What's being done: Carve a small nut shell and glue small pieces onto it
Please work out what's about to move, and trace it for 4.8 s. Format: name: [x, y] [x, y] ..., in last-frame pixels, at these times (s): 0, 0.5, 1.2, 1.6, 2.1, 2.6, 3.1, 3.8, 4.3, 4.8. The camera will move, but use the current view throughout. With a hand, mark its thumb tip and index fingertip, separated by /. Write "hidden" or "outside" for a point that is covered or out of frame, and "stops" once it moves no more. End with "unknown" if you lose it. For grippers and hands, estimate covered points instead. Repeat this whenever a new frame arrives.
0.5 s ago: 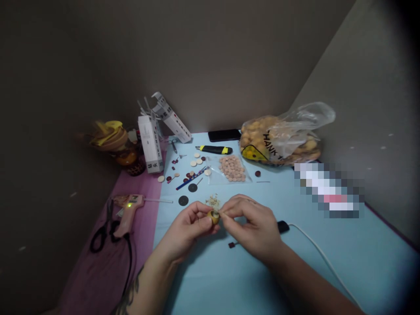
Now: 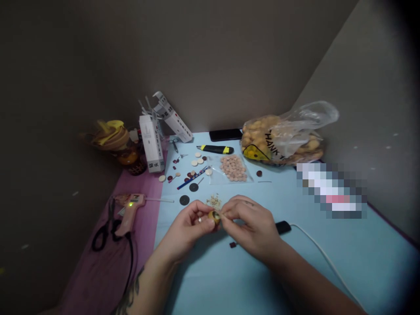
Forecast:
left hand: [217, 220]/[212, 214] [218, 224]/[210, 215] [218, 225]/[211, 214] [218, 225]/[213, 214] [218, 221]/[214, 213] [215, 217]/[212, 210] [218, 222]/[218, 208] [221, 224]/[221, 218] [219, 220]/[219, 209] [215, 213]/[218, 214]

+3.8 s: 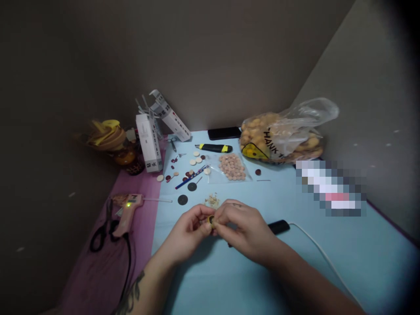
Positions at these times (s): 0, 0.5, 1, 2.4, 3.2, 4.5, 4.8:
left hand: [218, 224]/[219, 217] [216, 219]/[217, 208] [212, 213]/[215, 214] [220, 221]/[218, 213] [211, 209]/[215, 213] [211, 211]/[220, 217] [210, 210]/[220, 222]
right hand: [217, 220]/[222, 234] [219, 214]/[222, 227] [222, 212]/[226, 223] [224, 214]/[228, 226] [222, 213]/[225, 226] [224, 212]/[226, 218] [222, 213]/[225, 222]

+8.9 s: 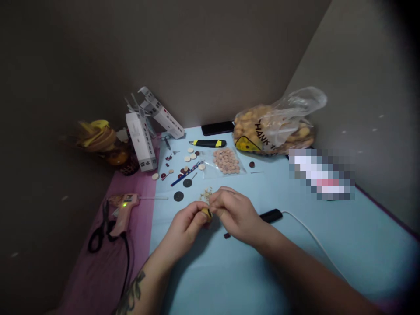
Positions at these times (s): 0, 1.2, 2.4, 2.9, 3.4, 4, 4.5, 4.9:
left hand: [207, 211]/[211, 216] [202, 204]/[208, 208] [208, 210]/[211, 215] [208, 211]/[212, 213] [203, 208]/[207, 206] [204, 210]/[210, 206] [206, 208]/[213, 215] [211, 214]/[215, 217]
right hand: [217, 205]/[217, 215] [220, 202]/[221, 210] [221, 208]/[221, 218] [219, 207]/[217, 217] [223, 203]/[226, 209] [223, 207]/[224, 212] [220, 209]/[217, 219] [219, 209]/[222, 219]

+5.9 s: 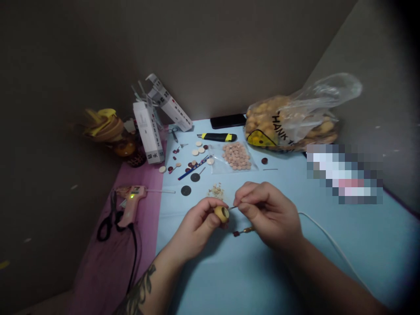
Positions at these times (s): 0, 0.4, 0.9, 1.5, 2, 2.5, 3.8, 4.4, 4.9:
small hollow yellow-brown nut shell: [222, 214] [223, 213] [220, 211] [221, 214] [223, 217] [224, 218] [218, 212] [214, 207] [213, 187]
thin metal carving bit: [234, 207] [234, 207] [233, 207] [240, 206] [237, 214] [233, 220] [224, 213] [226, 210] [232, 189]
left hand: [222, 213]/[227, 211] [225, 213]/[226, 210] [221, 209]/[228, 206] [223, 215]/[226, 211] [227, 222]/[223, 212] [228, 225]/[224, 213] [222, 219]/[217, 210] [219, 212]/[215, 202] [217, 194]/[219, 188]
right hand: [239, 204]/[246, 209] [239, 204]/[246, 210] [239, 204]/[245, 208] [248, 207]/[256, 211] [243, 214]/[248, 221] [239, 218]/[244, 228] [229, 215]/[230, 227] [233, 209]/[237, 218] [236, 186]/[238, 192]

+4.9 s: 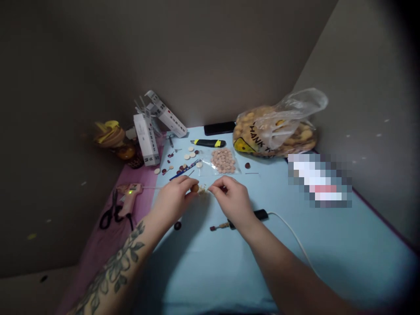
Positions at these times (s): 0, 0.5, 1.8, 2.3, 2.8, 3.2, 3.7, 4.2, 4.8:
small hollow yellow-brown nut shell: [194, 187] [196, 179] [182, 192] [185, 199] [188, 202] [187, 203] [188, 199] [159, 181] hidden
thin metal carving bit: [208, 189] [208, 184] [209, 190] [198, 203] [189, 210] [198, 208] [194, 208] [208, 193] [209, 193]
left hand: [196, 193]/[200, 188] [201, 187]/[203, 187] [186, 200]/[187, 186] [186, 204]/[188, 192] [190, 211]/[193, 195] [188, 205]/[196, 197] [187, 205]/[198, 210] [158, 186]/[157, 179] [156, 182]/[163, 176]
right hand: [212, 186]/[213, 191] [212, 181]/[213, 186] [213, 188]/[215, 195] [203, 203]/[202, 206] [194, 210]/[190, 214] [208, 212]/[203, 211] [202, 214]/[193, 216] [214, 192]/[214, 196] [216, 191]/[217, 197]

